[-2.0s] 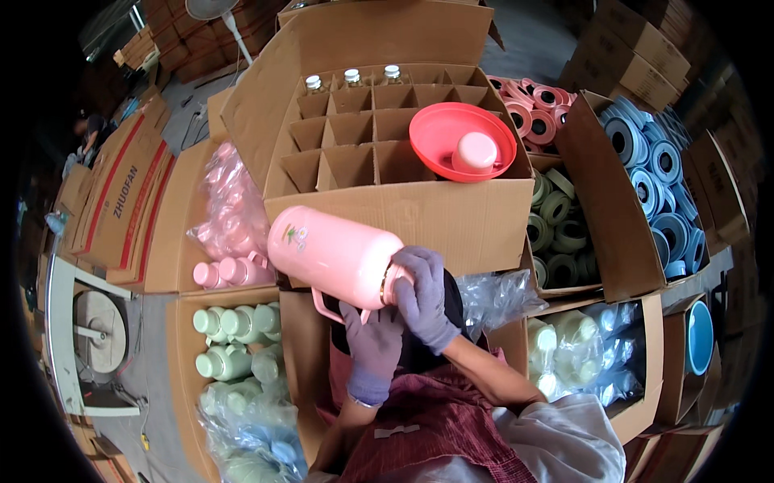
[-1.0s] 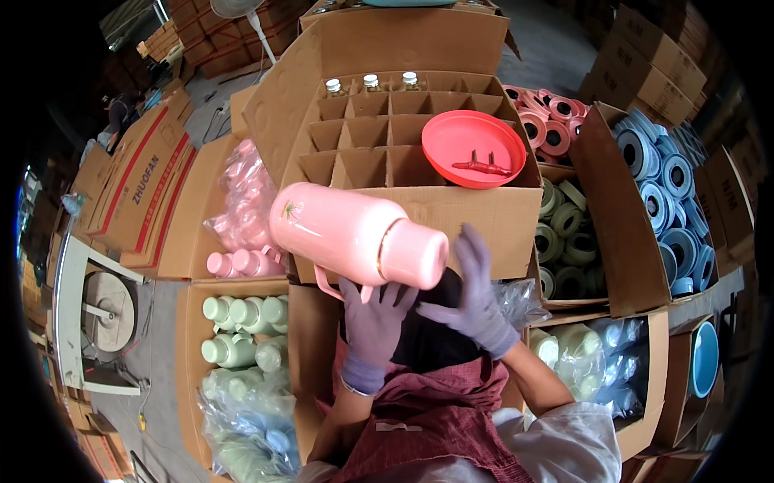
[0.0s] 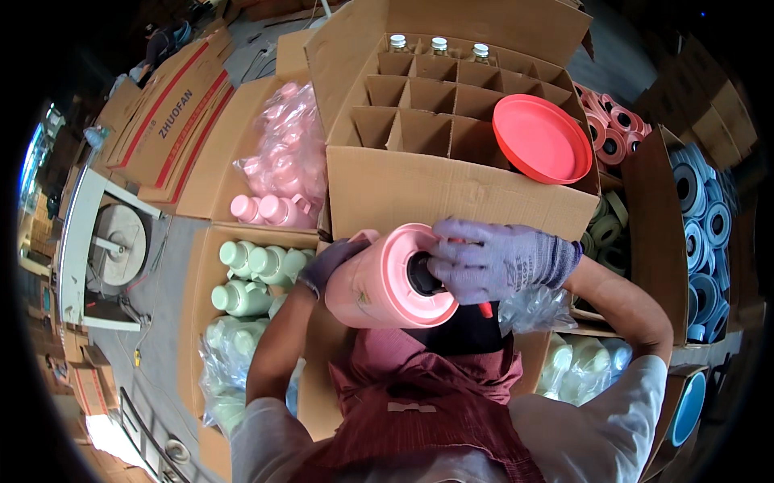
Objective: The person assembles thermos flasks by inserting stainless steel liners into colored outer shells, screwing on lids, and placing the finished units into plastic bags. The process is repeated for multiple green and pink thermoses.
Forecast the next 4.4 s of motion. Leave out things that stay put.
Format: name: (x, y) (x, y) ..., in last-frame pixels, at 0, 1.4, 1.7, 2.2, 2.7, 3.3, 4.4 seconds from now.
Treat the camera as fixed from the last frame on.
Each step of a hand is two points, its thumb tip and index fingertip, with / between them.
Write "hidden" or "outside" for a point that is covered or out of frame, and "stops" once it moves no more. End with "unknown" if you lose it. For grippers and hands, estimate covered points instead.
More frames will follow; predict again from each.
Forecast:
pink thermos flask: (381, 280) (443, 323) (443, 323) (443, 323) (443, 323) (443, 323) (261, 302)
red two-pronged wrench: (480, 296) (577, 170) (553, 158) stops
clear plastic bag: hidden (314, 164) (308, 176) (393, 146) (492, 125) (476, 308) (260, 310)
left hand: (369, 243)/(383, 244) (333, 183)/(327, 174) (324, 185)/(322, 188) (392, 133)/(400, 115) (464, 161)/(463, 152) (395, 401)/(391, 396) (272, 321)/(271, 322)
right hand: (469, 285)/(459, 277) (578, 168)/(581, 158) (504, 172)/(503, 153) (460, 119)/(449, 126) (474, 179)/(494, 138) (471, 367)/(478, 357) (355, 303)/(342, 289)

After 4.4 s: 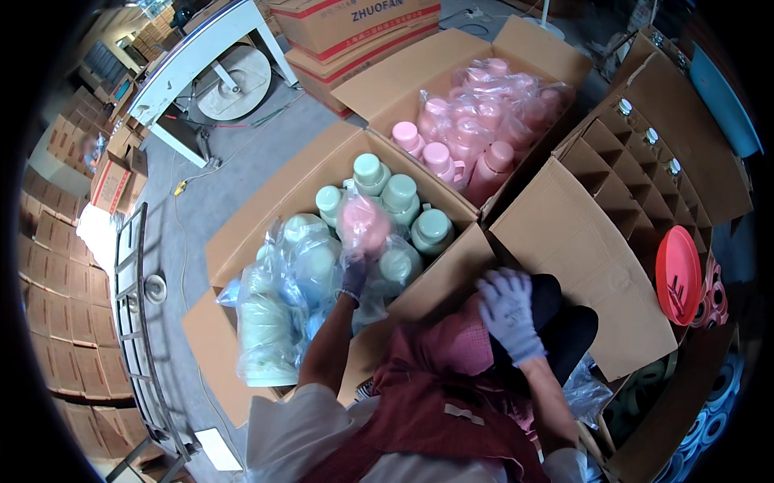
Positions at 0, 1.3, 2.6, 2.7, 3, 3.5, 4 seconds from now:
green thermos shell: hidden (488, 192) (568, 303) (569, 300) (577, 300) (598, 323) (598, 323)
green cup lid: hidden (418, 231) (682, 275) stops
shiny silver liner: (672, 169) (672, 169) (672, 169) (672, 169) (672, 170) (715, 199) (651, 239)
left hand: (365, 251)/(360, 251) (451, 143)/(464, 127) (553, 300)/(555, 280) (552, 298)/(555, 279) (549, 296)/(551, 275) (548, 315)/(565, 301) (639, 197)/(637, 160)
right hand: (483, 301)/(482, 282) (495, 308)/(521, 272) (672, 169)/(680, 162) (669, 167)/(678, 159) (668, 168)/(677, 157) (735, 248)/(732, 239) (639, 298)/(628, 284)

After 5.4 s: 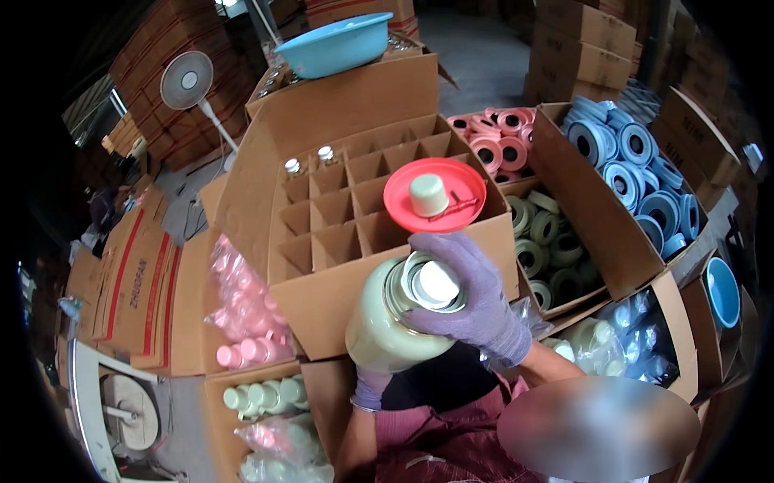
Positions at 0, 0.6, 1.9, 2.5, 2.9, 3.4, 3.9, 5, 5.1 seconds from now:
green thermos shell: (397, 319) (412, 332) (396, 334) (425, 392) (430, 395) (430, 395) (430, 395) (420, 394) (421, 399)
shiny silver liner: (431, 285) (434, 316) hidden hidden hidden (415, 364) (415, 364) hidden hidden
green base with black center: hidden hidden (542, 281) (537, 306) (508, 254) (386, 278) (370, 262) (394, 343) (396, 350)
left hand: (413, 349)/(395, 317) (426, 350)/(405, 318) (366, 308)/(370, 299) (429, 352)/(425, 344) (480, 301)/(497, 260) (383, 285)/(388, 268) (405, 291)/(386, 250) (379, 368)/(398, 341) (390, 373)/(398, 346)
right hand: (407, 316)/(418, 244) (410, 331)/(391, 274) (459, 393)/(471, 339) (531, 301)/(537, 287) (542, 231)/(530, 250) (425, 305)/(427, 245) (387, 278)/(380, 237) (428, 313)/(411, 322) (429, 322)/(409, 331)

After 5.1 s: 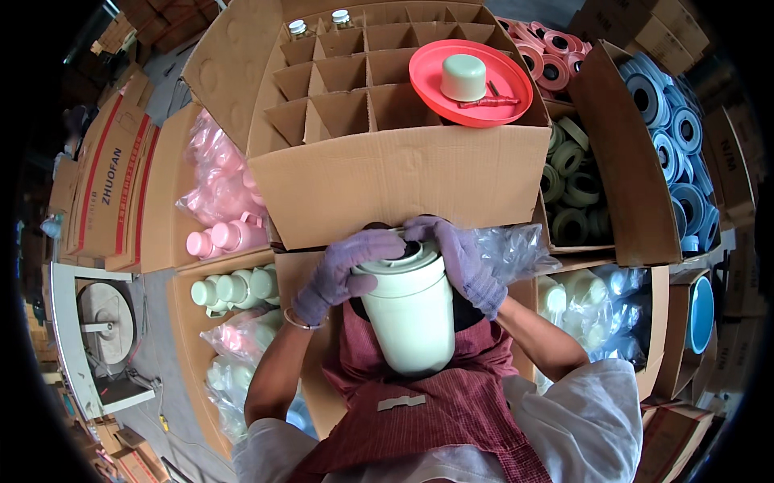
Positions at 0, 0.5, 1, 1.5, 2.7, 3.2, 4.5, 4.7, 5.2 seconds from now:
green thermos shell: (410, 316) (423, 327) (454, 308) (456, 292) (441, 317) (445, 269) (444, 276) (425, 273) (330, 129)
green base with black center: (400, 257) (444, 316) (531, 303) (542, 312) (532, 311) (539, 280) (523, 265) (500, 243) (260, 61)
left hand: (383, 284)/(396, 247) (386, 259)/(398, 236) (408, 319)/(418, 298) (436, 291)/(451, 281) (411, 294)/(418, 279) (432, 277)/(443, 263) (391, 267)/(401, 252) (357, 269)/(363, 254) (306, 180)/(335, 148)
right hand: (438, 223)/(410, 230) (457, 365)/(441, 318) (518, 256)/(493, 253) (528, 249)/(501, 255) (545, 392)/(516, 280) (527, 250)/(513, 226) (506, 239)/(495, 212) (476, 192)/(470, 163) (462, 99)/(464, 47)

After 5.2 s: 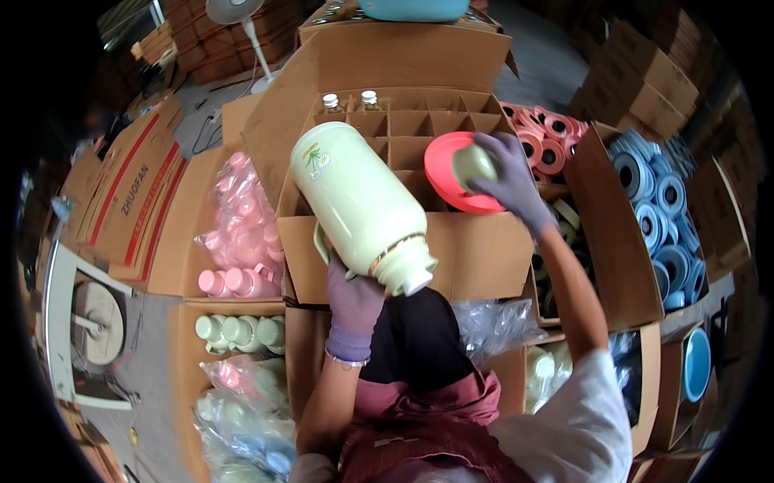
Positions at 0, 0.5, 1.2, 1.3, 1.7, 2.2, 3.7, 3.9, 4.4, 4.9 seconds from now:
red two-pronged wrench: (495, 190) (495, 190) (495, 190) (488, 188) (451, 250) (434, 332) (495, 190) stops
green thermos shell: (359, 205) (394, 203) (370, 259) (371, 303) (361, 329) (362, 338) (422, 365) stops
green cup lid: (475, 167) (456, 274) (376, 355) (333, 371) hidden hidden (421, 306) stops
green base with black center: (318, 141) (349, 152) (368, 179) (394, 254) (393, 300) (400, 325) hidden hidden hidden hidden
clear plastic bag: hidden hidden hidden hidden hidden hidden (246, 234) (258, 243) (393, 196) (429, 219)
left hand: (336, 246)/(363, 223) (378, 252)/(395, 228) (340, 296)/(340, 275) (327, 312)/(324, 296) (330, 310)/(341, 300) (340, 300)/(360, 301) (263, 234)/(258, 233) (281, 223)/(284, 218) (348, 230)/(354, 197) (377, 271)/(383, 263)
right hand: (471, 190)/(475, 144) (470, 293)/(463, 271) (477, 210)/(478, 198) (492, 185)/(494, 171) (444, 250)/(439, 244) (427, 328)/(420, 322) (488, 248)/(481, 232) (411, 242)/(403, 212) (438, 142)/(428, 152) (467, 248)/(472, 229)

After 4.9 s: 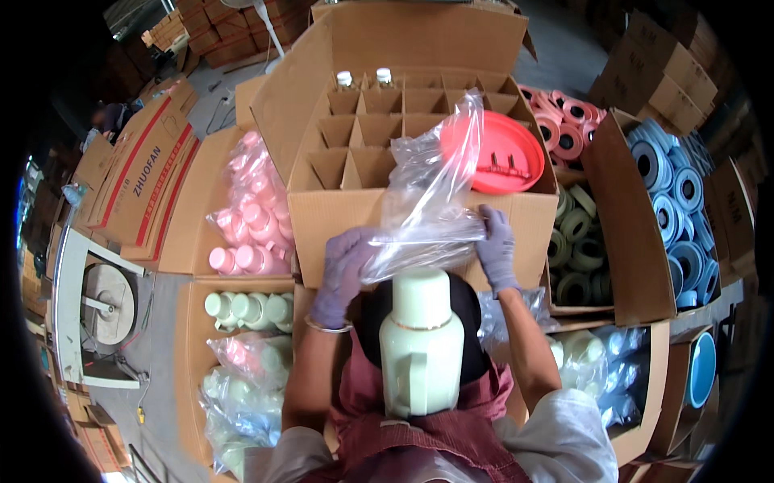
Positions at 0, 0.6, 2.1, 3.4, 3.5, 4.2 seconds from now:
green thermos shell: (421, 356) (424, 356) (271, 258) stops
clear plastic bag: (432, 199) (448, 329) (270, 255) stops
pink thermos shell: hidden hidden (251, 271) (375, 268) (382, 277) (430, 262)
pink cup lid: hidden hidden (247, 269) (524, 282) (532, 248) (470, 141)
left hand: (376, 250)/(383, 242) (372, 359)/(368, 353) (262, 251)/(261, 251) (416, 321)/(418, 294) (416, 324)/(418, 297) (454, 232)/(464, 220)
right hand: (469, 228)/(475, 208) (468, 413)/(466, 405) (336, 306)/(326, 296) (494, 291)/(534, 263) (505, 266)/(547, 235) (395, 90)/(398, 76)

